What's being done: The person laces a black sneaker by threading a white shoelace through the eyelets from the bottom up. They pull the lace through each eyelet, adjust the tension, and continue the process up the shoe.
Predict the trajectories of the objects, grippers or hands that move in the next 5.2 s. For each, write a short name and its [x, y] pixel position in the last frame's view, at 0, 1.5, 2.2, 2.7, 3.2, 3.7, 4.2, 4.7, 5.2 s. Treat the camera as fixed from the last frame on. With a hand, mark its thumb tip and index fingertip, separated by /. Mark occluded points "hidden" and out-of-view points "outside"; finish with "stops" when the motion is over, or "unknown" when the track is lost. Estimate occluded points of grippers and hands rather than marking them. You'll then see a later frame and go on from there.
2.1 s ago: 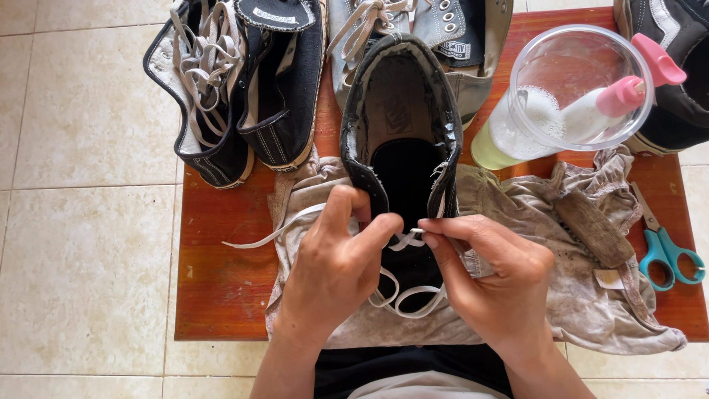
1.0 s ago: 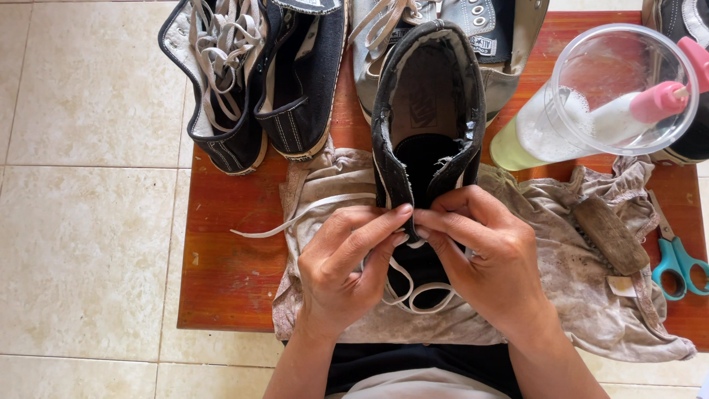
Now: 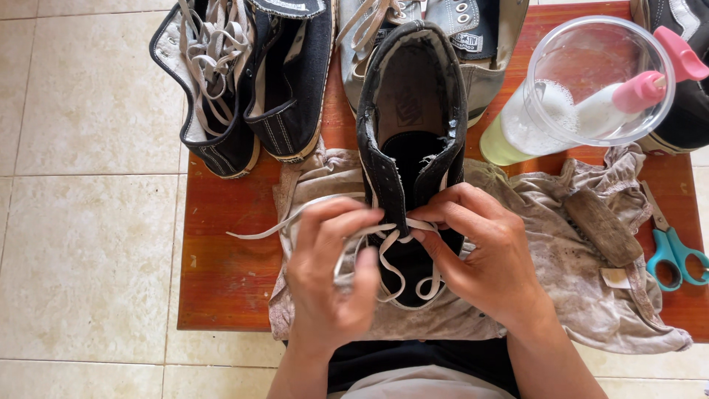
white shoelace: [392, 239] [365, 248] [380, 241] [377, 232] [388, 240] stops
left hand: [363, 256]/[371, 222] [274, 292]/[268, 289] [372, 236]/[364, 232] [352, 243]/[341, 215] [384, 232]/[376, 231] [365, 241]/[355, 237] [376, 241]/[366, 239] [375, 230]/[384, 225] [359, 229]/[377, 232]
right hand: [421, 227]/[409, 220] [416, 230]/[412, 222] [412, 237]/[408, 217] [421, 222]/[414, 221] [422, 217]/[412, 214] [432, 211]/[417, 210] [418, 215]/[415, 217] [422, 217]/[409, 223] [427, 220]/[409, 227]

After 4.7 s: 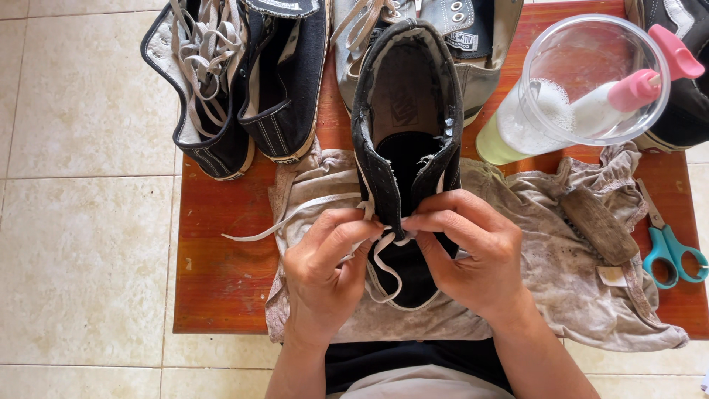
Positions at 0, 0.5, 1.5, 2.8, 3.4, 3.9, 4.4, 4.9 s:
white shoelace: [385, 242] [384, 242] [398, 263] [411, 233] [397, 245] [402, 236] [418, 225] [426, 229]
left hand: [370, 230]/[379, 226] [354, 230]/[372, 232] [409, 283]/[411, 269] [433, 330]/[409, 255] [446, 336]/[439, 272] [410, 254]/[412, 236] [413, 230]/[413, 214] [402, 227]/[422, 213]
right hand: [418, 217]/[405, 224] [423, 220]/[404, 227] [461, 322]/[474, 323] [452, 292]/[462, 282] [447, 282]/[456, 279] [444, 220]/[437, 205] [429, 222]/[429, 217] [440, 220]/[466, 225]

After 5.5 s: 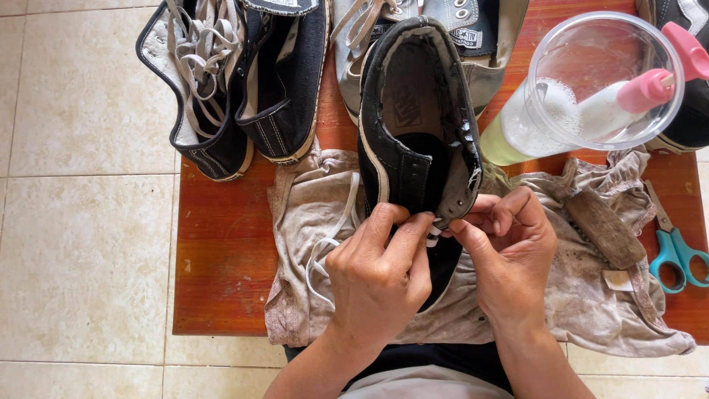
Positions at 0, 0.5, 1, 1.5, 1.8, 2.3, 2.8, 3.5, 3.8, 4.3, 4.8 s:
white shoelace: [433, 232] [435, 233] [421, 233] [450, 227] [441, 232] [462, 217] [449, 219] [434, 227] stops
left hand: [410, 231]/[430, 215] [418, 224]/[434, 216] [427, 228]/[435, 201] [431, 240]/[438, 208] [445, 252]/[438, 207] [444, 256]/[420, 218] [438, 246]/[417, 223] [454, 279]/[413, 226] [452, 278]/[413, 227] [443, 262]/[412, 226] [419, 238]/[409, 231]
right hand: [453, 221]/[499, 233] [453, 224]/[491, 228] [452, 226]/[468, 213] [545, 228]/[540, 208] [450, 223]/[454, 211] [606, 205]/[603, 207] [487, 218]/[487, 214] [473, 216]/[477, 219] [515, 201]/[522, 205] [489, 213]/[496, 212] [480, 226]/[491, 215]

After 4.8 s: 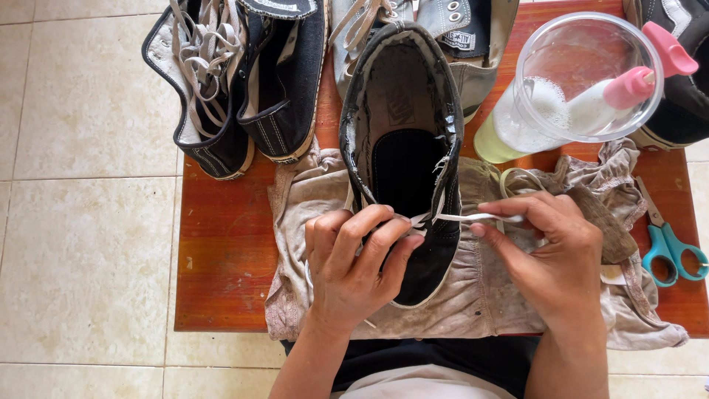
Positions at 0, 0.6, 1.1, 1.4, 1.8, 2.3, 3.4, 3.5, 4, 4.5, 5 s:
black Vans sneaker: [403, 166] [404, 166] [406, 166] [407, 165] [404, 165] [402, 168] [401, 180] [406, 180] stops
white shoelace: [432, 221] [427, 219] [429, 222] [430, 221] [422, 228] [427, 269] [430, 270] [415, 253] [418, 236] stops
left hand: [415, 231]/[406, 225] [409, 217]/[408, 219] [419, 227]/[413, 222] [417, 226]/[414, 221] [441, 264]/[450, 244] [423, 259]/[417, 259] [450, 307]/[407, 286] [449, 310]/[412, 284] [428, 280]/[403, 263] [403, 219]/[375, 227] [397, 196]/[370, 218]
right hand: [476, 222]/[486, 211] [445, 213]/[450, 215] [458, 217]/[462, 221] [459, 222]/[464, 229] [449, 295]/[470, 285] [682, 365]/[610, 357] outside [640, 281]/[608, 240] [469, 233]/[451, 203] [438, 245]/[450, 235] [430, 203]/[424, 191]

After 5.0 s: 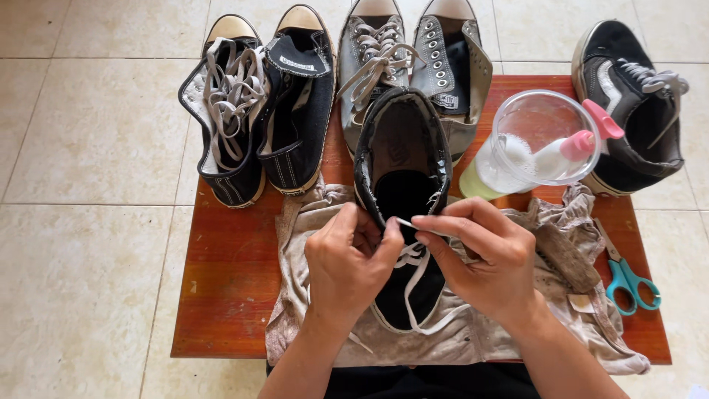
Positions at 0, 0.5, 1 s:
left hand: [393, 222]/[369, 240] [378, 229]/[366, 242] [382, 230]/[366, 247]

